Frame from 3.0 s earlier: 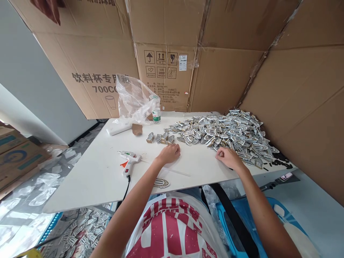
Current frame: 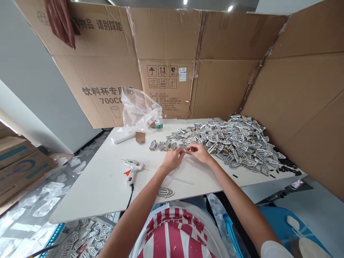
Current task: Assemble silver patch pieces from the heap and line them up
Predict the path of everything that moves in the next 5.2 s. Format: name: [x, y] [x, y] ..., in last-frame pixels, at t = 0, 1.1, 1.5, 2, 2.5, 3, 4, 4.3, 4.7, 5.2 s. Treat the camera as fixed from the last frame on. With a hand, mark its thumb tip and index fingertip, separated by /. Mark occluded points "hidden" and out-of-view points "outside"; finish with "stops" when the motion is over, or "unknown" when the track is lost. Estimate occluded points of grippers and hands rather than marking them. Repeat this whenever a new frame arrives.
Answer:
left hand: [184, 154]/[185, 154] [184, 149]/[184, 151] [182, 150]/[182, 152] [183, 150]/[181, 152] [185, 151]/[180, 150] [187, 151]/[185, 150] [182, 156]/[184, 156] [182, 156]/[183, 157] [183, 159]/[183, 161] [185, 161]/[184, 160]
right hand: [186, 151]/[187, 152] [193, 145]/[193, 145] [187, 149]/[187, 149] [188, 150]/[186, 149] [188, 149]/[188, 150] [191, 146]/[190, 148] [193, 151]/[187, 150] [190, 151]/[189, 151] stops

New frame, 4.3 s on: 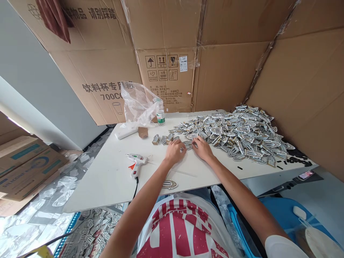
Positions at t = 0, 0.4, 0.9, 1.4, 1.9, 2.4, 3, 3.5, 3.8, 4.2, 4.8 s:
left hand: [185, 149]/[186, 150] [186, 152]/[185, 154] [188, 154]/[186, 153] [188, 157]/[190, 157] [193, 161]/[197, 160] [193, 159]/[195, 157] [192, 159]/[192, 157] [191, 159]/[192, 158] [191, 159]/[194, 158] [191, 159]/[195, 159] [191, 148]/[190, 149]
right hand: [193, 144]/[191, 144] [193, 144]/[191, 144] [192, 144]/[191, 143] [195, 139]/[193, 142] [201, 135]/[199, 138] [202, 134]/[199, 138] [202, 134]/[200, 138] [202, 134]/[199, 138] [202, 134]/[200, 138] [201, 133]/[199, 136] [192, 142]/[191, 141]

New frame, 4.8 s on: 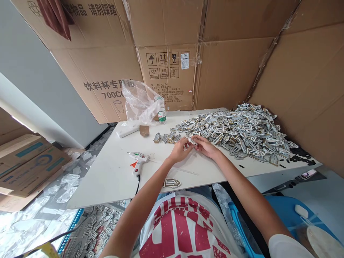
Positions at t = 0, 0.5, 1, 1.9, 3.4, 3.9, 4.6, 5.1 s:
silver arch-shaped patch: [172, 183] [172, 183] [172, 183] [172, 183] [172, 183] [172, 183] [173, 183] [182, 165]
left hand: [193, 146]/[191, 147] [191, 144]/[191, 145] [190, 143]/[192, 142] [193, 143]/[192, 144] [191, 146]/[189, 141] [188, 148]/[189, 143] stops
right hand: [193, 140]/[192, 139] [193, 141]/[193, 141] [193, 139]/[193, 141] [192, 140]/[192, 146] [192, 140]/[191, 138] [195, 142]/[196, 144] [178, 186]/[175, 182] [190, 164]/[189, 169]

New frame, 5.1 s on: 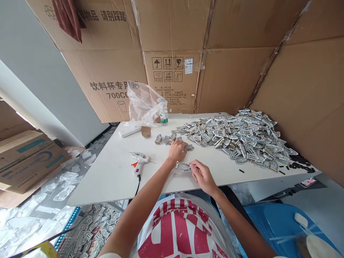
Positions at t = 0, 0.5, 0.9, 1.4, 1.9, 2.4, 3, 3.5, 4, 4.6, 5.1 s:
silver arch-shaped patch: [183, 167] [191, 159] [199, 151] [190, 144] [188, 146] stops
left hand: [186, 150]/[188, 146] [187, 148]/[189, 147] [197, 148]/[196, 149] [188, 141]/[187, 141] [179, 153]/[179, 153] [183, 157]/[183, 152] [182, 157]/[181, 156] [181, 156]/[183, 155] [182, 158]/[185, 156] [184, 158]/[186, 155] [188, 156]/[189, 153]
right hand: [191, 166]/[189, 171] [199, 159]/[198, 167] [204, 150]/[205, 156] [193, 138]/[193, 141] [195, 133]/[195, 137] [193, 136]/[193, 139] stops

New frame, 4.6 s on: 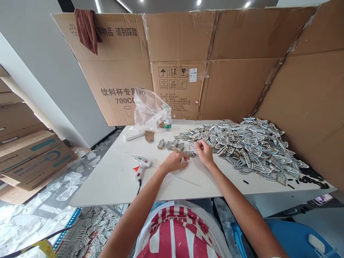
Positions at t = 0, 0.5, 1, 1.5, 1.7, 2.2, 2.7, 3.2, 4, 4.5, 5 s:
silver arch-shaped patch: [191, 153] [191, 153] [191, 153] [191, 153] [191, 153] [191, 153] [191, 153] [191, 153] [191, 153] [191, 153] [191, 142]
left hand: [186, 164]/[189, 161] [191, 162]/[192, 160] [188, 150]/[185, 148] [186, 149]/[183, 149] [185, 150]/[184, 150] [181, 168]/[182, 164] [184, 166]/[185, 164] [189, 143]/[185, 142] [188, 145]/[187, 145] [188, 146]/[186, 146] [188, 144]/[186, 144]
right hand: [195, 143]/[196, 147] [195, 143]/[195, 147] [194, 142]/[195, 146] [189, 147]/[190, 150] [191, 145]/[192, 148] [195, 142]/[196, 145] [194, 142]/[195, 146] [194, 142]/[194, 147] stops

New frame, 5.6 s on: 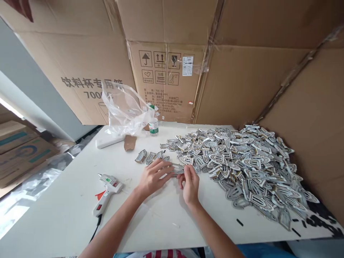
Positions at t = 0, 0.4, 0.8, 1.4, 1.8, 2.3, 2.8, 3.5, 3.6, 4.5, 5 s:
silver arch-shaped patch: [178, 169] [180, 172] [144, 154] [134, 154] [135, 158] [135, 160] [131, 167] stops
white hot glue gun: [108, 189] [108, 189] [108, 189] [108, 189] [108, 189] [108, 189] [107, 195] [91, 194] [91, 194] [76, 210] [76, 210]
left hand: [172, 173]/[175, 170] [174, 177]/[179, 175] [147, 156]/[147, 155] [132, 158]/[132, 155] [133, 162]/[134, 159] [129, 159]/[132, 158] [103, 199]/[100, 199] [92, 202]/[90, 197] [92, 201]/[89, 196] [119, 184]/[120, 183] [165, 182]/[162, 183]
right hand: [186, 167]/[183, 175] [188, 168]/[183, 177] [183, 168]/[182, 166] [185, 169]/[184, 171] [184, 167]/[184, 170] [185, 166]/[184, 169] [184, 168]/[183, 171] [186, 167]/[185, 168] [186, 167]/[185, 168] [181, 170]/[181, 169] [173, 175]/[175, 170]

